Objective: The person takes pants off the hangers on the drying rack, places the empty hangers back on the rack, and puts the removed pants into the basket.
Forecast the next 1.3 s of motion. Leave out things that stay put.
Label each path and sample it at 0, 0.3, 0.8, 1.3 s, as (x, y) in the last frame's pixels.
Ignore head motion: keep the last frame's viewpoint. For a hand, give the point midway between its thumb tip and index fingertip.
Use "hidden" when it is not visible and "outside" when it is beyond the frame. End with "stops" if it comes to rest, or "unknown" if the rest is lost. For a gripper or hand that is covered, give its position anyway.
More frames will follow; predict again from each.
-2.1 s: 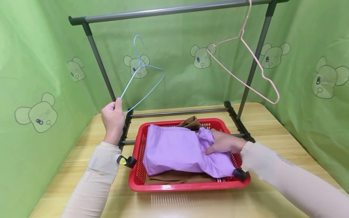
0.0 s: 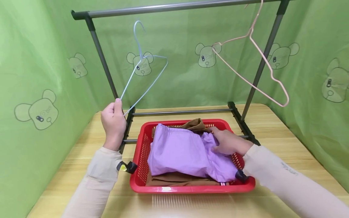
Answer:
light blue wire hanger: (143, 76) (142, 70) (139, 62) (141, 60)
left hand: (128, 107) (127, 106) (127, 98) (130, 91)
right hand: (217, 138) (222, 134) (235, 140) (238, 143)

